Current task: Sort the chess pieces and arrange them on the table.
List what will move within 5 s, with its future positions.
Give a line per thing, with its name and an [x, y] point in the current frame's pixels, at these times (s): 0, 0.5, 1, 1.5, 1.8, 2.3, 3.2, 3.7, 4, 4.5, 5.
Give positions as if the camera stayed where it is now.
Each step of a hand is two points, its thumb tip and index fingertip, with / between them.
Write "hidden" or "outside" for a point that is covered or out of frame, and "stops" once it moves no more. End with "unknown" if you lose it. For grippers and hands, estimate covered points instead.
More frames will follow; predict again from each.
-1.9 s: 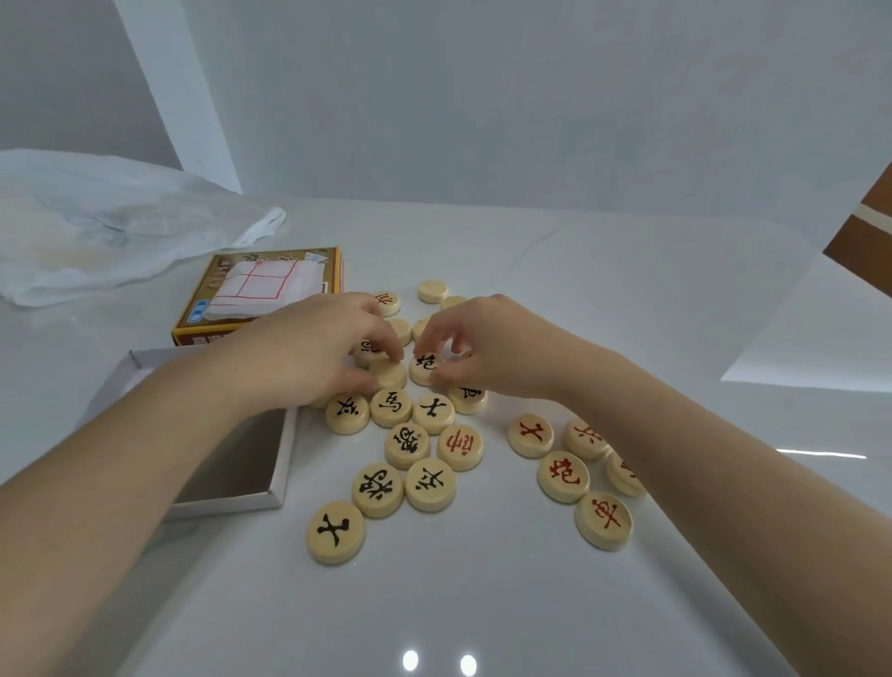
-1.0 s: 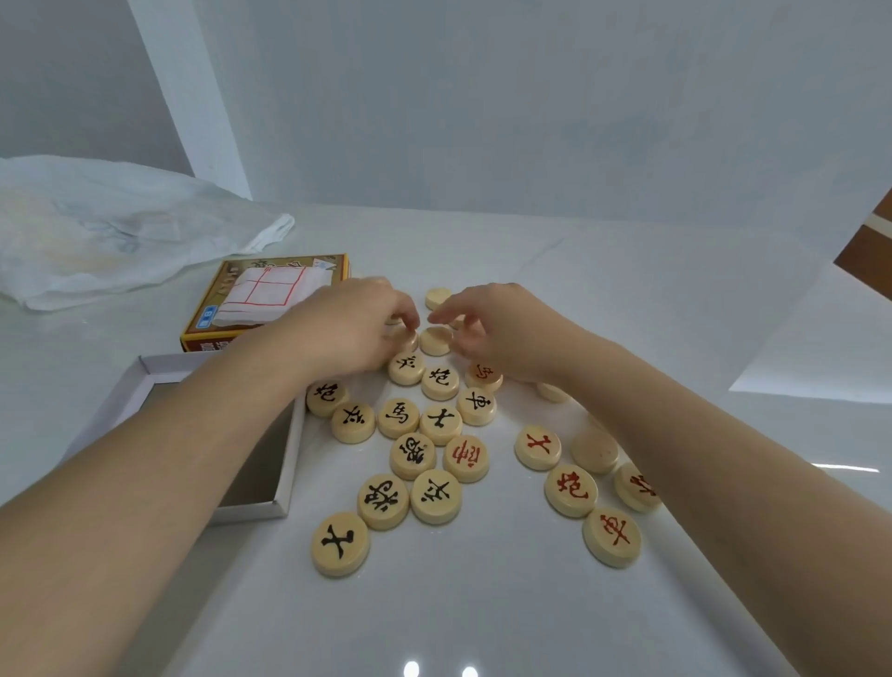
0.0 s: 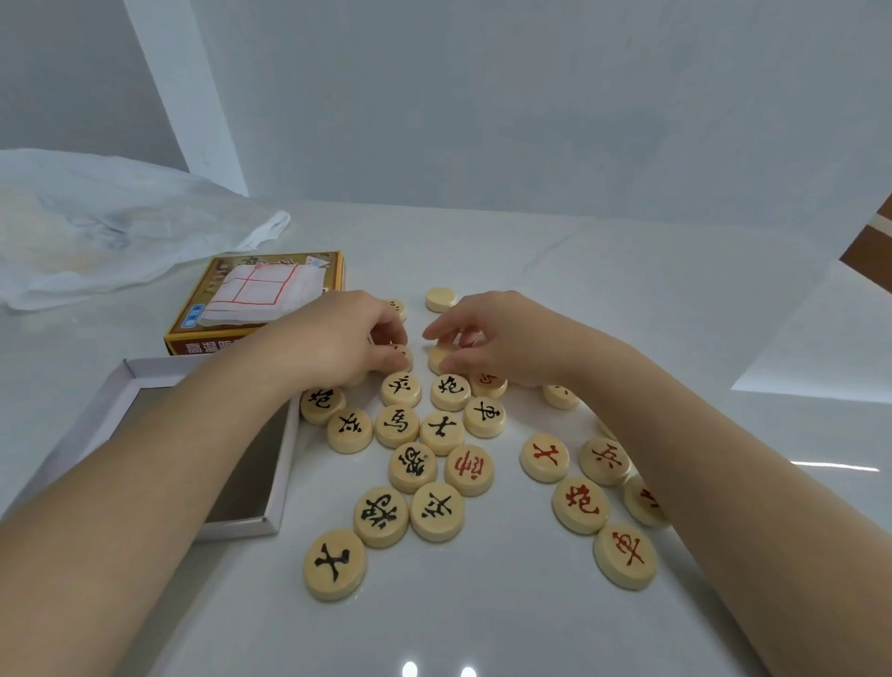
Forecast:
red elephant chess piece: [399, 357] hidden hidden hidden hidden [556, 390] [588, 419] [540, 408] stops
black soldier chess piece: [442, 359] [439, 340] [461, 365] stops
black horse chess piece: hidden hidden hidden [497, 363] [497, 363] hidden hidden [494, 363] [497, 361] [491, 354] [484, 347]
left hand: [414, 359]/[412, 343] [403, 303]/[398, 309] [412, 331]/[413, 292] [402, 313]/[412, 309] [373, 355]/[382, 339] [564, 404]/[579, 380] [615, 425]/[615, 408] [491, 352]/[503, 325] [517, 363]/[511, 337] [526, 361]/[510, 351] [486, 347]/[481, 347]
right hand: [436, 362]/[421, 337] [447, 331]/[417, 326] [473, 309]/[438, 311] [517, 303]/[482, 307] [538, 324]/[500, 328] [687, 329]/[644, 325] [652, 347]/[615, 348] [576, 343]/[542, 310] [549, 330]/[531, 324] [550, 326]/[529, 314] [506, 339]/[505, 320]

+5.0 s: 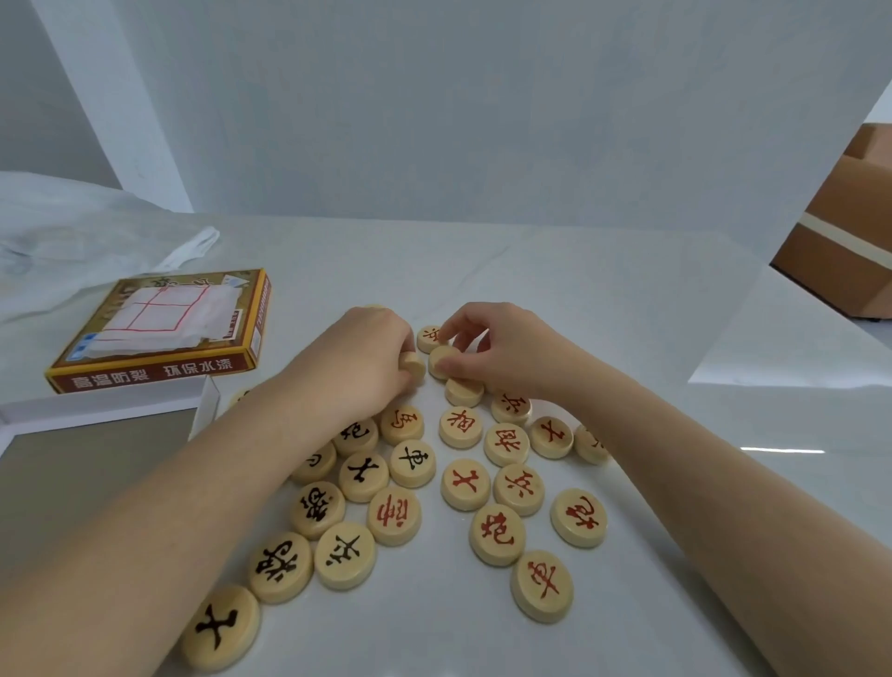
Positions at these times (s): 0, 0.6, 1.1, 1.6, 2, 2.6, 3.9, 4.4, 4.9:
black horse chess piece: [411, 367] [428, 382] [428, 382] [428, 382] [428, 382] [428, 382] hidden hidden hidden
red horse chess piece: hidden [401, 336] [395, 349] [402, 359] stops
black soldier chess piece: hidden hidden hidden hidden [373, 316] [383, 340] hidden [326, 366] [326, 366]
red soldier chess piece: [445, 362] [454, 356] stops
left hand: [415, 365]/[409, 366] [391, 348]/[395, 359] [402, 359]/[417, 335] [385, 329]/[403, 331] [364, 327]/[390, 297] [383, 314]/[393, 321] [449, 397]/[484, 371] [372, 404]/[414, 388] [348, 447]/[381, 394]
right hand: [435, 357]/[435, 337] [477, 347]/[435, 340] [461, 401]/[445, 375] [460, 363]/[458, 380] [472, 334]/[457, 347] [484, 339]/[463, 334] [517, 343]/[463, 325] [523, 352]/[464, 334] [468, 445]/[408, 454]

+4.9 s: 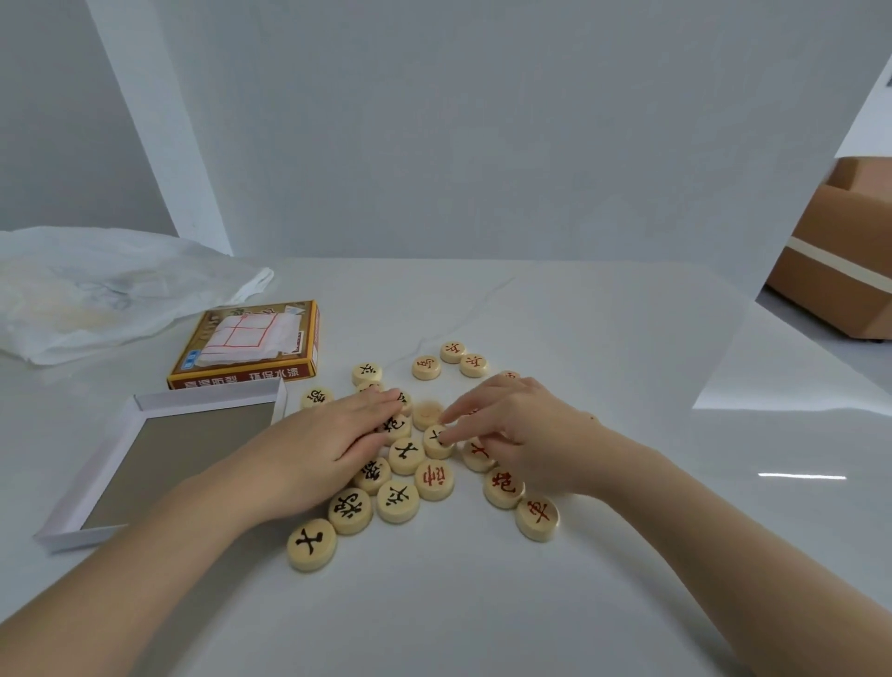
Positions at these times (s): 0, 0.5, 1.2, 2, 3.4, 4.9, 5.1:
black general chess piece: [350, 510] [350, 510] [350, 510] [350, 510] [350, 510] [336, 553] [333, 522]
left hand: [388, 431]/[411, 392] [433, 430]/[449, 431] [423, 379]/[438, 347] [484, 405]/[459, 333] [349, 387]/[335, 350] [313, 474]/[309, 404] [313, 435]/[293, 380]
right hand: [482, 428]/[434, 437] [500, 445]/[481, 386] [431, 384]/[433, 348] [525, 360]/[505, 332] [395, 340]/[386, 319] [378, 423]/[392, 378] [388, 418]/[402, 372]

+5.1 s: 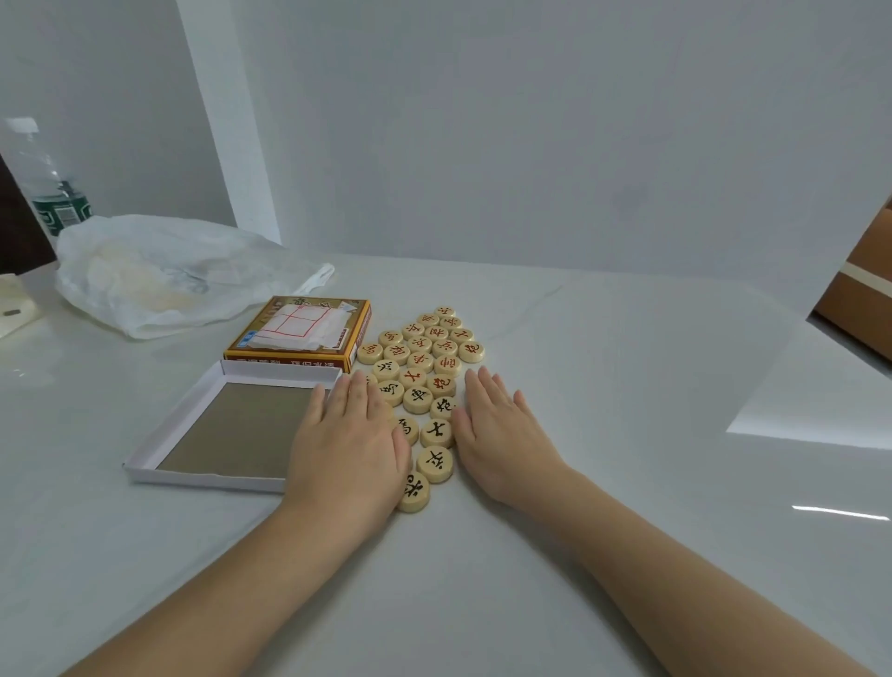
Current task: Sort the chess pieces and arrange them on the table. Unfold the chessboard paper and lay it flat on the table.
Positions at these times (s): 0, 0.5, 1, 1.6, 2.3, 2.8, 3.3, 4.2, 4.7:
white chessboard paper with red grid: [301, 325] [309, 317] [344, 320] [546, 423] [552, 446] [554, 431] [567, 429] [614, 453] [530, 408]
left hand: [400, 414]/[376, 366] [347, 327]/[333, 309] [321, 297]/[318, 301] [530, 431]/[549, 433] [540, 453]/[530, 469] [481, 407]/[510, 401] [512, 402]/[518, 403] [559, 458]/[569, 474] [525, 399]/[528, 417]
right hand: [458, 407]/[467, 369] [439, 314]/[439, 297] [452, 324]/[445, 305] [610, 433]/[618, 461] [609, 421]/[641, 458] [637, 420]/[622, 419] [653, 405]/[629, 420] [686, 389]/[657, 405] [645, 413]/[639, 423]

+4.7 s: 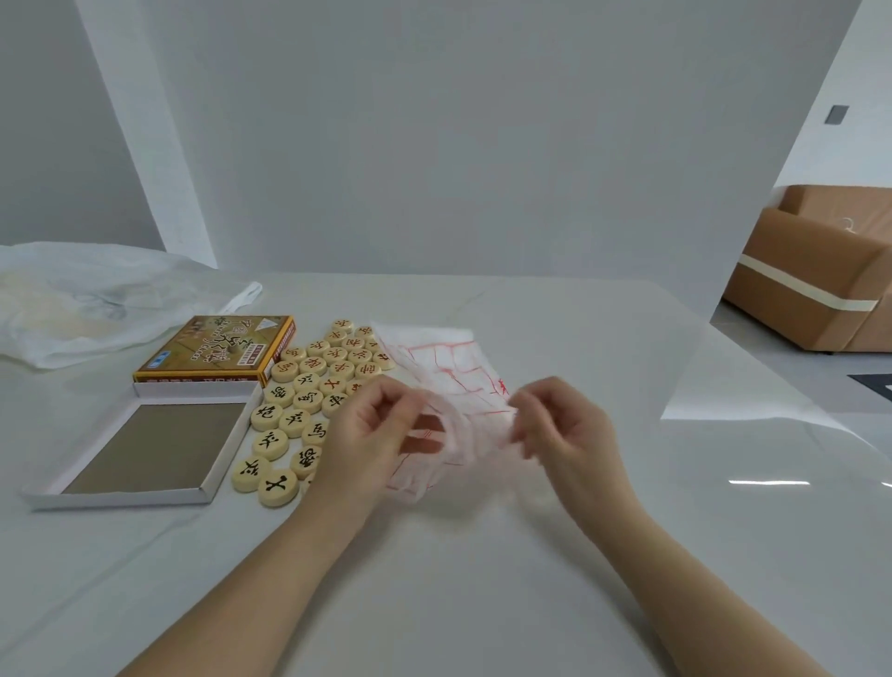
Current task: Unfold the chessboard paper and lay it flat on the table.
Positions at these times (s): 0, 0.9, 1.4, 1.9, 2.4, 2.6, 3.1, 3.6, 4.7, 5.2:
white chessboard paper with red grid: [443, 405] [486, 378] [507, 370] [519, 372] [531, 275] [530, 317] [498, 409] [582, 486] [528, 433] [518, 427]
left hand: [418, 393]/[419, 408] [365, 381]/[375, 363] [378, 387]/[348, 325] [464, 330]/[479, 282] [453, 226]/[443, 191] [416, 343]/[432, 320] [383, 388]/[436, 394] [538, 479]/[549, 429] [490, 416]/[463, 370] [488, 426]/[462, 378]
right hand: [519, 396]/[514, 405] [592, 392]/[590, 379] [612, 378]/[623, 348] [578, 320]/[578, 305] [666, 272]/[649, 228] [620, 360]/[599, 360] [573, 446]/[594, 459] [570, 406]/[565, 374] [533, 411]/[539, 378] [543, 412]/[556, 379]

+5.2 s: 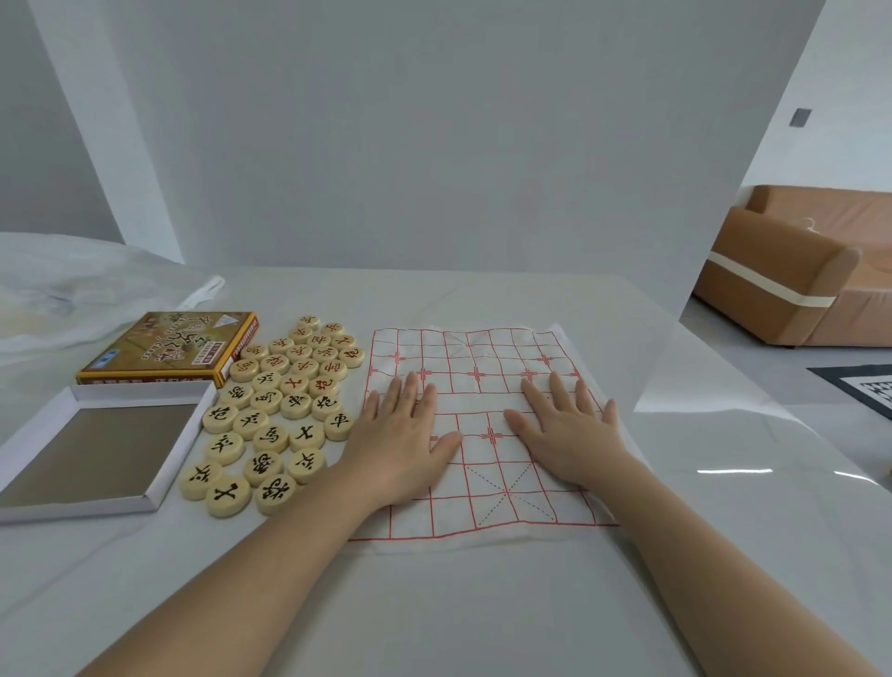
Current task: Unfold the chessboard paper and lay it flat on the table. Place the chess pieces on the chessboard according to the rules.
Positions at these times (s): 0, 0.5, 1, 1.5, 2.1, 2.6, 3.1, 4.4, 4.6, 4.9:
black chariot chess piece: [339, 424] [339, 424] [337, 419] [421, 433] [355, 509] [348, 533] stops
black advisor chess piece: [307, 436] [307, 436] [306, 434] [307, 433] [316, 413] [354, 428] [456, 460] [483, 526] stops
left hand: [454, 425]/[430, 376] [327, 414]/[316, 401] [316, 426]/[298, 416] [322, 417]/[289, 427] [327, 422]/[326, 401] [369, 438]/[359, 420] [411, 532]/[414, 454] [371, 486]/[393, 448] [337, 455]/[335, 429] [329, 473]/[316, 449]
right hand: [511, 410]/[524, 376] [429, 419]/[435, 376] [325, 425]/[342, 401] [413, 442]/[417, 416] [347, 526]/[355, 495] [410, 448]/[403, 447] [454, 451]/[447, 447] [471, 450]/[472, 406] [473, 424]/[474, 384] [474, 423]/[469, 391]

